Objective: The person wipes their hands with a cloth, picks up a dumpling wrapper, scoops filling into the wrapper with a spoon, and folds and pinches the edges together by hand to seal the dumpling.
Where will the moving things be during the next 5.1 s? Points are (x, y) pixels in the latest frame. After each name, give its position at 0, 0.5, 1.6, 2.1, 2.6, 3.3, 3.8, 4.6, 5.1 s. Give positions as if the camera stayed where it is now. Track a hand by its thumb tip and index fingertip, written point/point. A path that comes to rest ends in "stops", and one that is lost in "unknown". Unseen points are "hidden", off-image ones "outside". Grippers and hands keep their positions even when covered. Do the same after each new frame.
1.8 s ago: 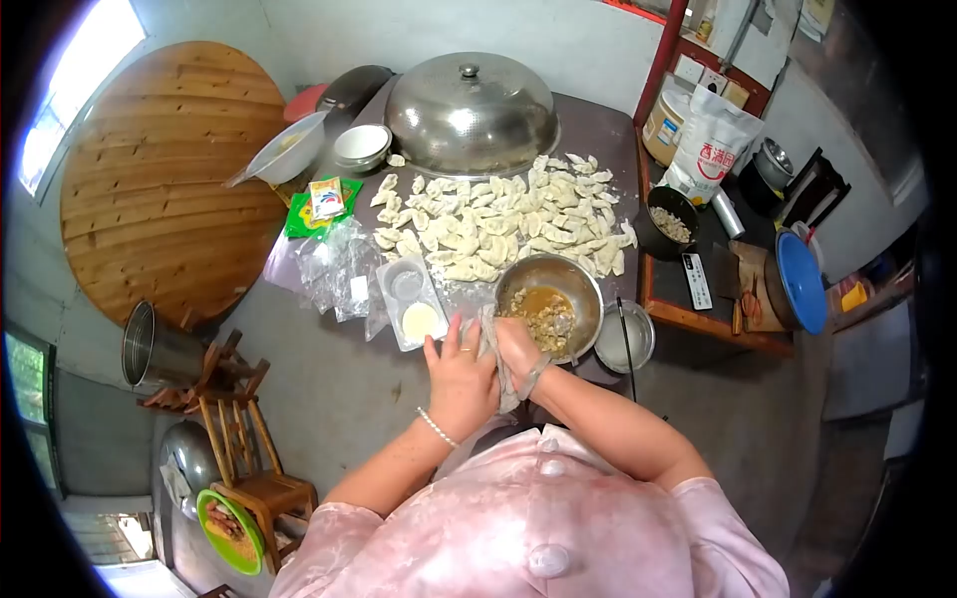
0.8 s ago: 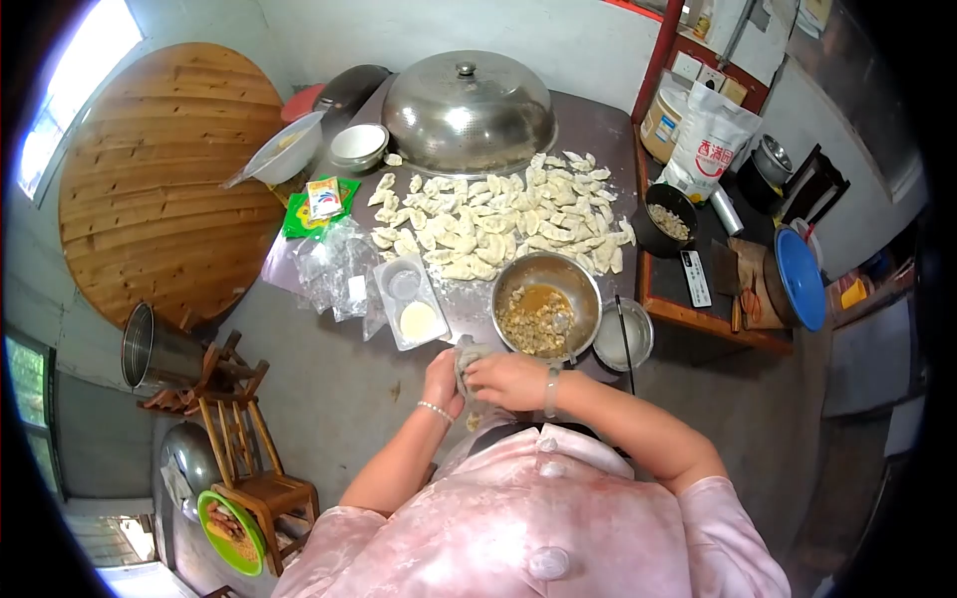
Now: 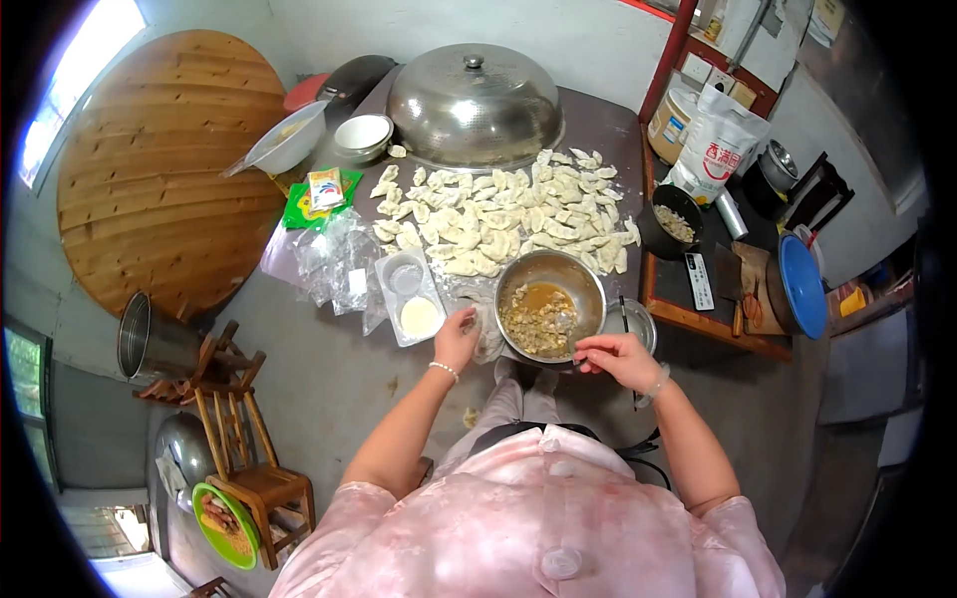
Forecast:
round dumpling wrapper: (419, 315) (419, 315) (426, 312) (423, 310) (511, 335) (523, 341) (544, 344) (552, 326) (480, 343)
round dumpling wrapper: hidden hidden hidden hidden hidden (517, 349) (442, 322) (420, 314) (420, 314)
left hand: (473, 329)/(471, 309) (414, 299)/(414, 295) (412, 298)/(411, 297) (418, 283)/(417, 285) (500, 300)/(504, 296) (532, 363)/(521, 326) (440, 321)/(442, 313) (456, 316)/(471, 310) (453, 320)/(484, 312)
right hand: (589, 353)/(577, 346) (592, 357)/(580, 351) (598, 364)/(587, 357) (585, 361)/(575, 353) (517, 344)/(508, 323) (530, 352)/(520, 323) (562, 331)/(553, 327) (565, 314)/(556, 306) (583, 317)/(580, 315)

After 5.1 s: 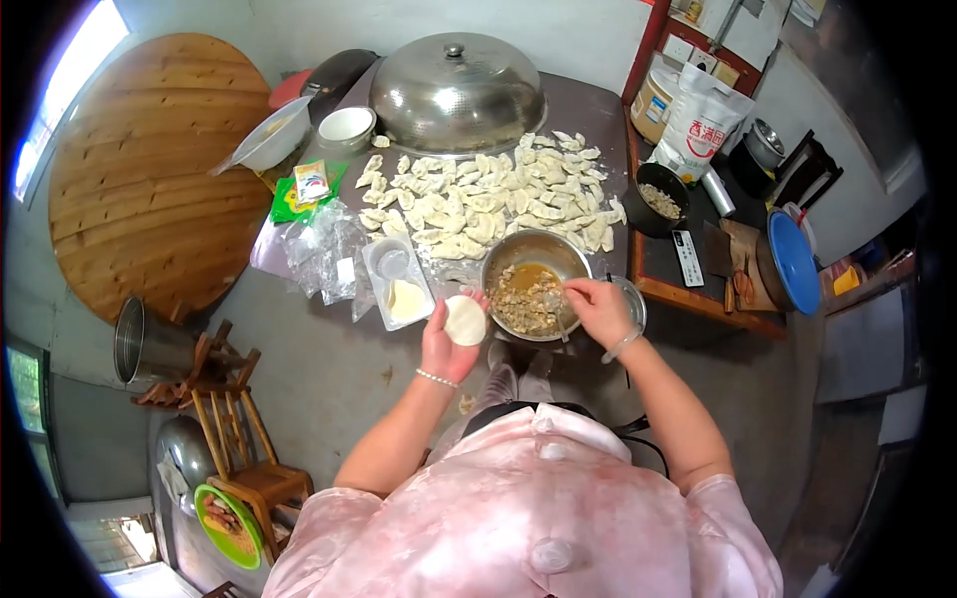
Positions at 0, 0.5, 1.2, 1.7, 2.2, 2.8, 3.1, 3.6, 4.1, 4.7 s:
round dumpling wrapper: (465, 320) (479, 334) (482, 340) (481, 341) (482, 342) (479, 329) (500, 304) (508, 306) (512, 307) (495, 314)
metal spoon: (561, 318) (562, 314) (541, 314) (532, 321) (540, 328) (559, 305) (541, 303) (546, 305) (554, 304) (566, 318)
left hand: (439, 300)/(470, 291) (464, 315)/(481, 310) (471, 322)/(485, 316) (469, 323)/(485, 317) (470, 324)/(485, 320) (454, 309)/(481, 303) (464, 288)/(500, 274) (475, 286)/(509, 277) (483, 286)/(513, 277) (469, 294)/(497, 286)
right hand: (568, 291)/(565, 290) (566, 327)/(568, 321) (548, 321)/(543, 316) (554, 328)/(548, 327) (560, 331)/(555, 331) (580, 316)/(575, 314) (571, 315)/(563, 314) (576, 320)/(567, 315) (582, 319)/(575, 313) (584, 314)/(578, 313)

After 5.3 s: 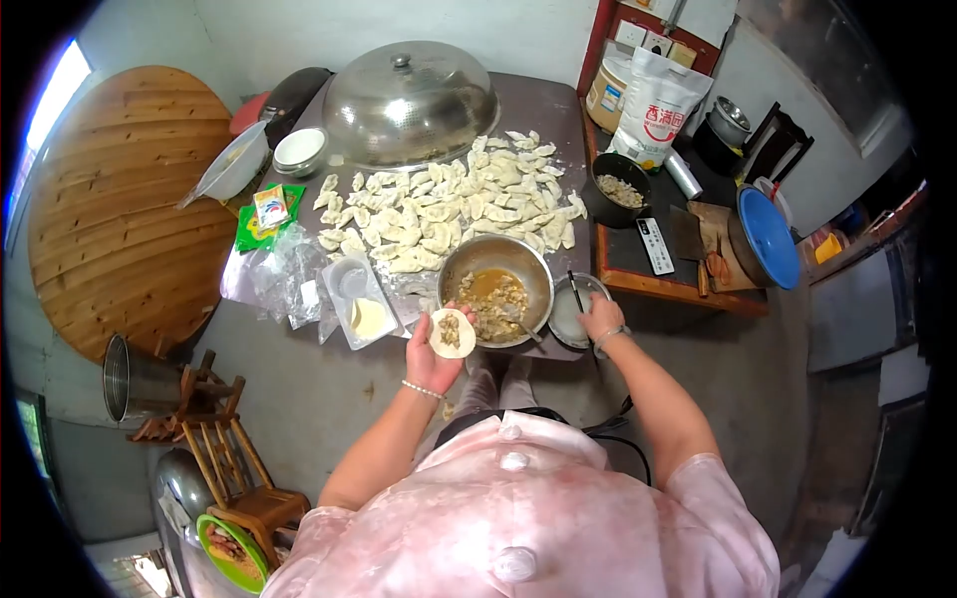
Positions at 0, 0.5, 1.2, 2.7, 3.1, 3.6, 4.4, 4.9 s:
round dumpling wrapper: (450, 333) (458, 332) (482, 325) (489, 331) (496, 332) (502, 334) (502, 340) (499, 332)
black chopstick: (579, 298) (604, 318) (588, 337) (607, 320) (594, 307) (541, 344) (584, 308) (588, 303)
left hand: (424, 313)/(452, 304) (428, 311)/(460, 301) (445, 303)/(485, 293) (451, 303)/(494, 293) (458, 301)/(502, 293) (464, 302)/(511, 297) (464, 304)/(515, 301) (454, 301)/(506, 293)
right hand: (584, 312)/(587, 305) (615, 334)/(604, 321) (616, 341)/(602, 330) (621, 331)/(614, 324) (615, 327)/(603, 314) (576, 353)/(561, 338) (611, 322)/(599, 312) (610, 322)/(601, 310)

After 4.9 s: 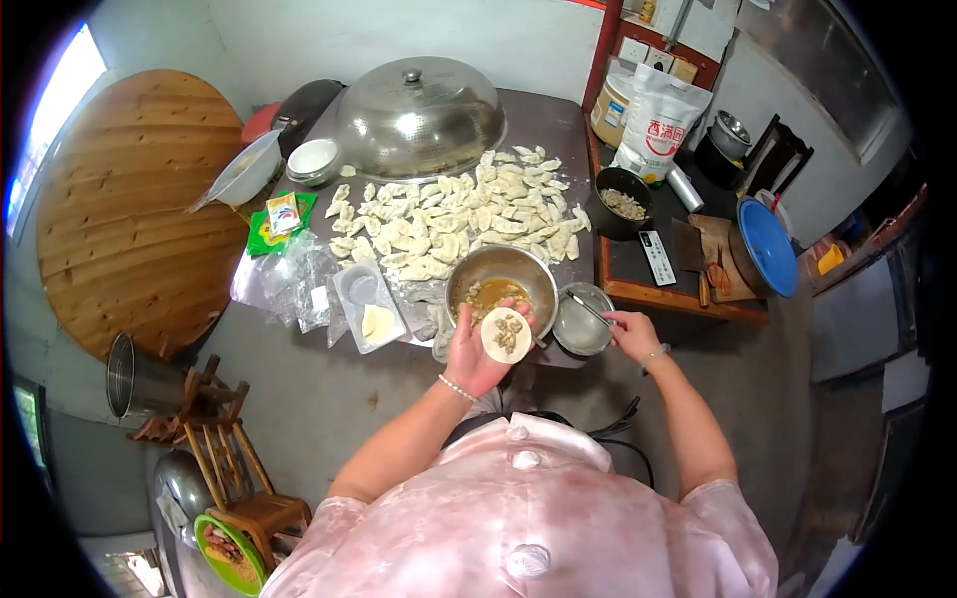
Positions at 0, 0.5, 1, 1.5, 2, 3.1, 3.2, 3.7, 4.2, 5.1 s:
round dumpling wrapper: (505, 335) (497, 321) (487, 316) (491, 319) (485, 322) (494, 332) (502, 334) (510, 342) (510, 344) (516, 358)
black chopstick: (591, 308) (498, 333) (506, 346) (519, 351) (582, 324) (579, 298) stops
left hand: (463, 305)/(513, 298) (445, 300)/(496, 285) (432, 298)/(484, 280) (437, 298)/(490, 281) (434, 299)/(487, 284) (453, 298)/(503, 295) (461, 299)/(511, 295) (479, 311)/(524, 307) (483, 313)/(524, 308) (487, 310)/(537, 320)
right hand: (613, 328)/(604, 317) (532, 364)/(519, 343) (551, 370)/(534, 354) (563, 372)/(548, 359) (606, 343)/(596, 333) (559, 351)/(550, 340) (546, 362)/(535, 354) (536, 354)/(536, 348) (530, 367)/(529, 360) (552, 363)/(548, 353)

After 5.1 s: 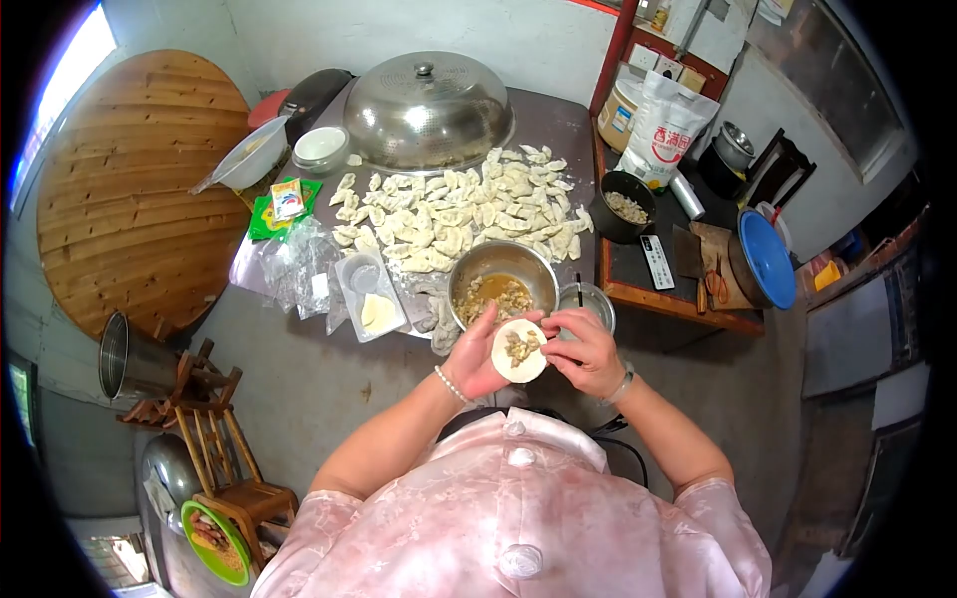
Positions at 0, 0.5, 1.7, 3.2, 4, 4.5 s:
round dumpling wrapper: (519, 350) (520, 355) (525, 362) (541, 356) stops
left hand: (492, 301)/(541, 314) (494, 302)/(546, 321) (535, 375)/(559, 349) (539, 354)/(542, 346) (545, 359)/(548, 341) (544, 353)/(544, 350)

